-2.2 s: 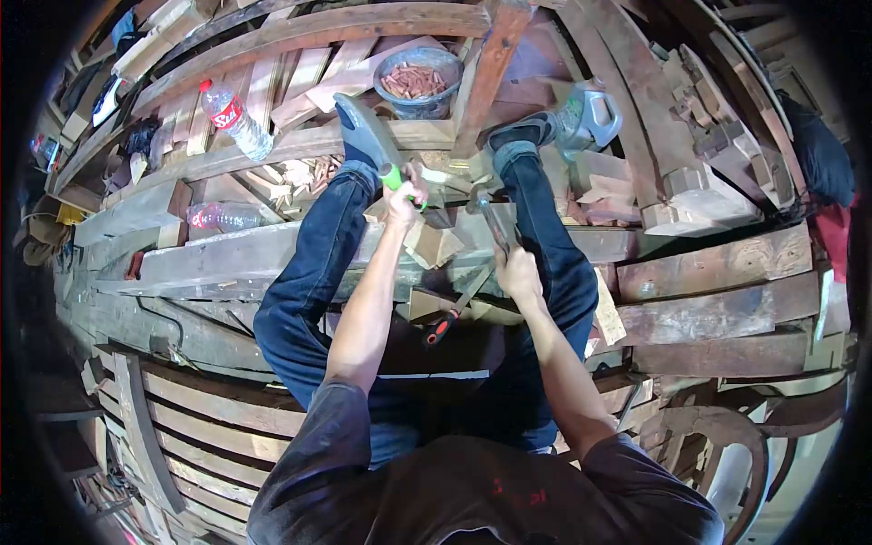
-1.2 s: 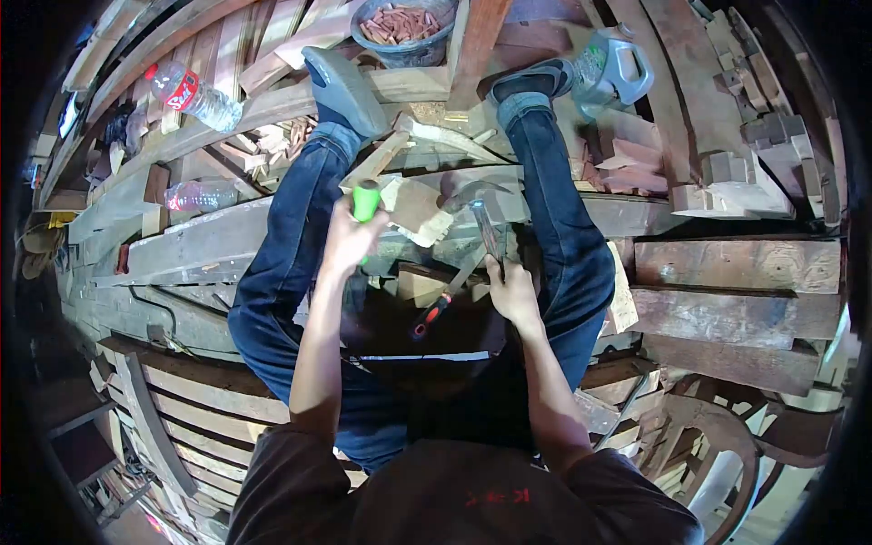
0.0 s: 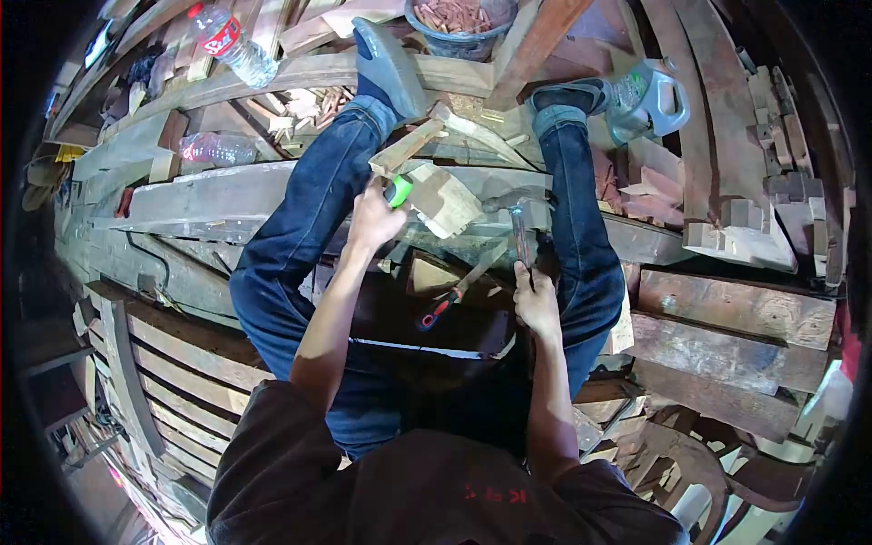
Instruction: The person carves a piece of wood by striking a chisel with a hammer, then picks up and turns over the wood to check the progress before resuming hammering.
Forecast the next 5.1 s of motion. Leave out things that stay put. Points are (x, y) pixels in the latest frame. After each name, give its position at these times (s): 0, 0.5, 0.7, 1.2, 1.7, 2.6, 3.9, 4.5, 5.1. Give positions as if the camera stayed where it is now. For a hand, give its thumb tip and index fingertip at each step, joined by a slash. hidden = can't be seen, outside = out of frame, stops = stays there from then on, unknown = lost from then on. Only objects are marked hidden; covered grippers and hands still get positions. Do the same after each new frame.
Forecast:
green-handled chisel: (396, 192) (409, 202) (417, 209) (430, 210) (436, 133) (446, 136) (459, 149) (459, 142) (451, 138)
claw hammer: (520, 237) (511, 246) (524, 240) (543, 240) (537, 237) (532, 237) (531, 241) stops
small wood block: (441, 200) (431, 192) (432, 190) (460, 204) stops
left hand: (405, 201)/(389, 179) (411, 212)/(404, 185) (415, 218)/(414, 188) (439, 213)/(448, 185) (452, 101)/(441, 100) (481, 138)/(470, 148) (490, 151)/(480, 162) (486, 152)/(479, 158) (476, 142)/(474, 143)
right hand: (520, 265)/(518, 280) (511, 274)/(512, 295) (523, 269)/(526, 293) (537, 264)/(539, 286) (534, 260)/(536, 285) (530, 261)/(532, 287) (529, 266)/(521, 281) (529, 264)/(531, 288) (524, 263)/(522, 280)

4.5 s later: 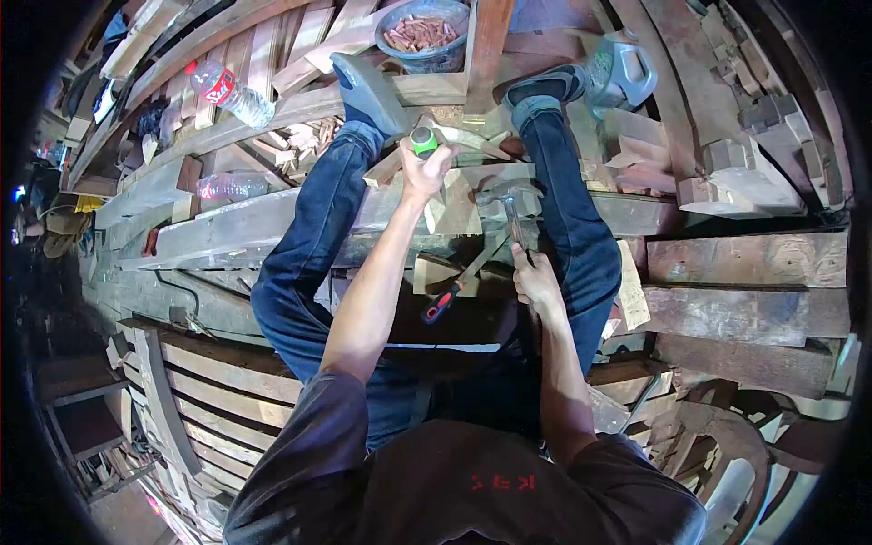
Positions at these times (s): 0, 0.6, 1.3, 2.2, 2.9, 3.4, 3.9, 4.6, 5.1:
green-handled chisel: (424, 143) (418, 141) (420, 149) (426, 155) (433, 169) (418, 155) (423, 147) (434, 146) (439, 139)
claw hammer: (514, 222) (512, 225) (513, 227) (513, 228) (513, 228) (515, 229) (514, 224) (486, 151) (497, 111)
left hand: (449, 146)/(444, 153) (440, 140)/(438, 142) (444, 147)/(441, 148) (451, 153)/(446, 157) (456, 167)/(450, 175) (442, 153)/(439, 156) (446, 148)/(443, 154) (458, 150)/(450, 155) (459, 149)/(455, 151)
right hand: (515, 244)/(522, 267) (511, 245)/(514, 262) (513, 247)/(510, 262) (514, 248)/(510, 259) (513, 247)/(513, 259) (513, 249)/(509, 261) (515, 247)/(514, 264) (513, 200)/(539, 203) (525, 174)/(556, 180)

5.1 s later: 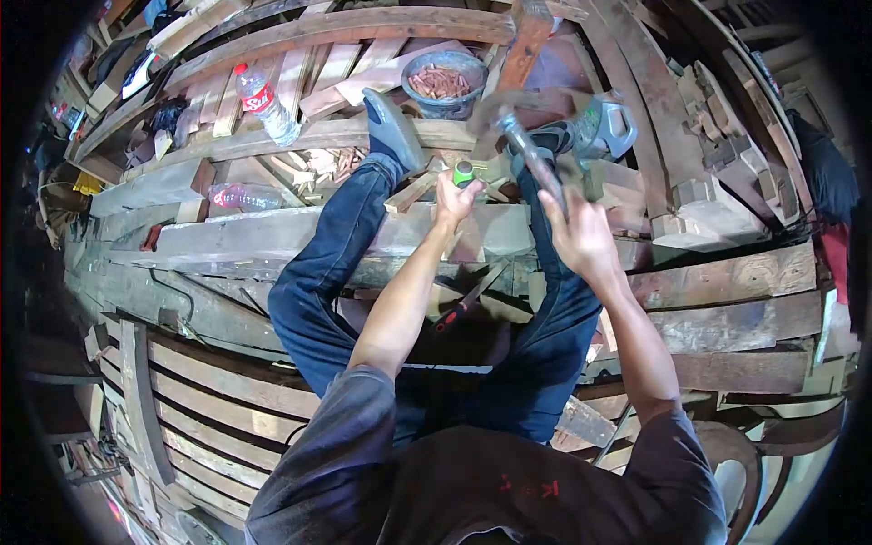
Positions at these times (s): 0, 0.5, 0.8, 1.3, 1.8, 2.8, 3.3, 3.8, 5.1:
green-handled chisel: (463, 174) (460, 174) (461, 175) (455, 174) (459, 175) (456, 178) (470, 176) (458, 174) (431, 170)
claw hammer: (529, 153) (524, 158) (526, 150) (517, 160) (510, 163) (510, 178) (532, 157) (512, 175) (503, 265)
left hand: (479, 184)/(475, 186) (477, 183)/(470, 191) (478, 184)/(473, 192) (475, 181)/(470, 189) (476, 184)/(472, 193) (474, 184)/(471, 190) (485, 184)/(482, 187) (475, 184)/(471, 192) (443, 161)/(437, 165)
right hand: (546, 197)/(565, 204) (533, 203)/(553, 209) (534, 199)/(551, 204) (539, 200)/(559, 204) (526, 206)/(546, 208) (532, 213)/(552, 215) (541, 205)/(556, 212) (528, 213)/(545, 219) (509, 289)/(517, 300)

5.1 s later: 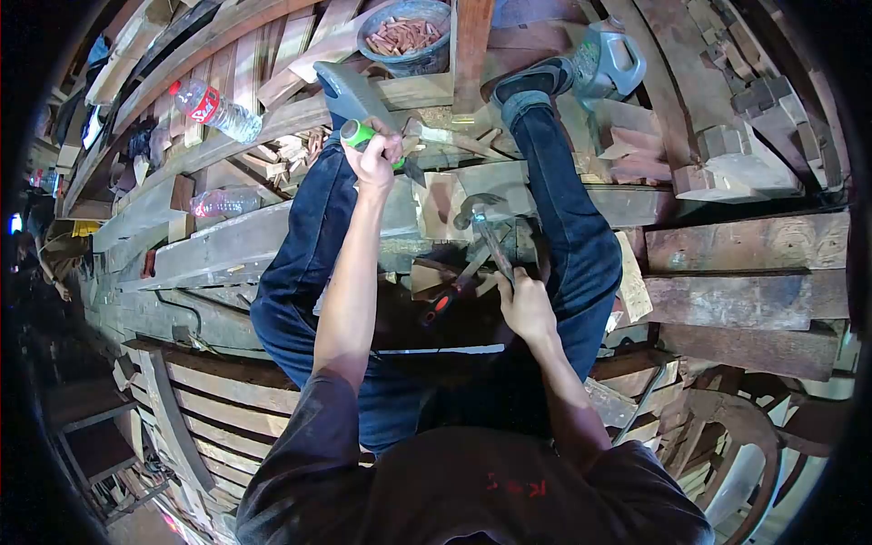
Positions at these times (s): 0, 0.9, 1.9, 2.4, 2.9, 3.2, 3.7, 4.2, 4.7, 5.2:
green-handled chisel: (379, 150) (402, 148) (405, 148) (408, 149) (407, 147) (407, 147) (411, 146) (406, 138) (424, 135) (413, 140)
claw hammer: (492, 245) (523, 241) (522, 240) (521, 240) (521, 242) (520, 241) (520, 241) (531, 225) (480, 137) (452, 135)
left hand: (391, 136)/(385, 142) (428, 152)/(419, 154) (430, 155)/(422, 157) (433, 155)/(426, 157) (432, 153)/(425, 156) (433, 154)/(425, 156) (436, 154)/(430, 155) (430, 144)/(428, 147) (443, 145)/(442, 150) (434, 148)/(435, 154)
right hand: (501, 275)/(513, 283) (527, 269)/(534, 276) (526, 270)/(534, 277) (526, 272)/(534, 275) (525, 272)/(533, 276) (526, 272)/(533, 276) (525, 272)/(533, 276) (535, 262)/(542, 273) (507, 194)/(535, 205) (494, 180)/(527, 174)

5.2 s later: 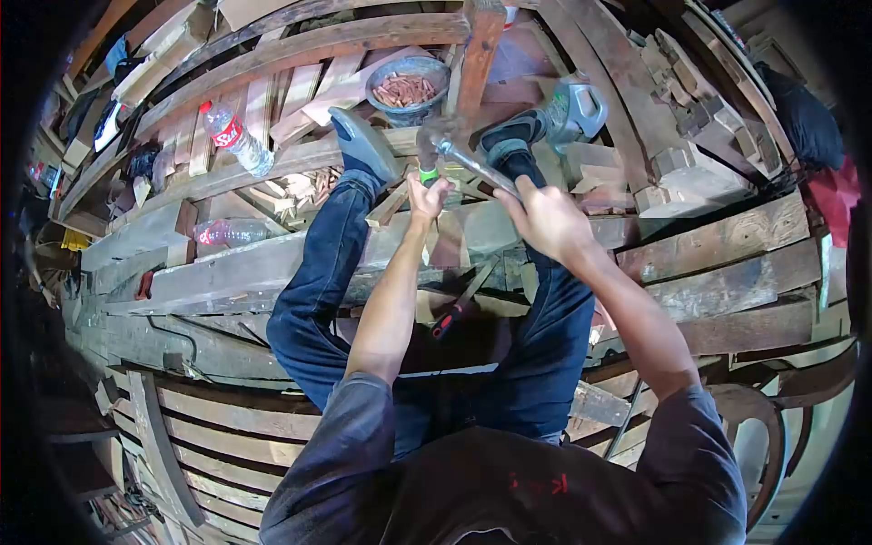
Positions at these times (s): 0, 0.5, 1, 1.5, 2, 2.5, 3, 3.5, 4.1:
green-handled chisel: (428, 176) (435, 173) (436, 173) (429, 174) (431, 174) (404, 181) (413, 176) (436, 187) (444, 185)
claw hammer: (474, 165) (486, 128) (485, 158) (480, 140) (479, 165) (506, 229) (503, 234) stops
left hand: (446, 182)/(445, 188) (452, 182)/(448, 187) (452, 182)/(451, 187) (445, 183)/(445, 190) (448, 181)/(447, 187) (418, 176)/(415, 176) (427, 172)/(416, 175) (455, 193)/(449, 192) (461, 192)/(457, 192)
right hand: (506, 195)/(526, 193) (508, 169)/(528, 174) (515, 188)/(534, 190) (500, 183)/(521, 188) (503, 196)/(523, 202) (514, 252)/(519, 266) stops

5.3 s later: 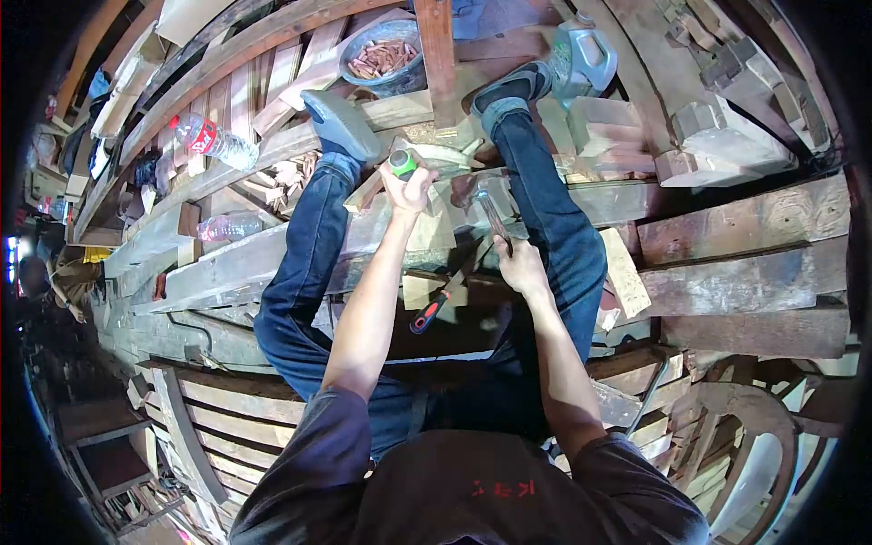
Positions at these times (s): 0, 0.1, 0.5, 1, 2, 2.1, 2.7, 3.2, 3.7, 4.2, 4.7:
claw hammer: (492, 217) (492, 217) (493, 217) (481, 137) (434, 143) (431, 142) (430, 134) (424, 122) (429, 154) (438, 116) (475, 189)
right hand: (499, 239)/(505, 237) (499, 238)/(505, 237) (499, 237)/(504, 245) (501, 185)/(525, 198) (460, 194)/(495, 200) (465, 193)/(500, 194) (457, 192)/(493, 191) (456, 171)/(492, 174) (459, 187)/(494, 188) (465, 181)/(501, 183) (485, 231)/(504, 244)

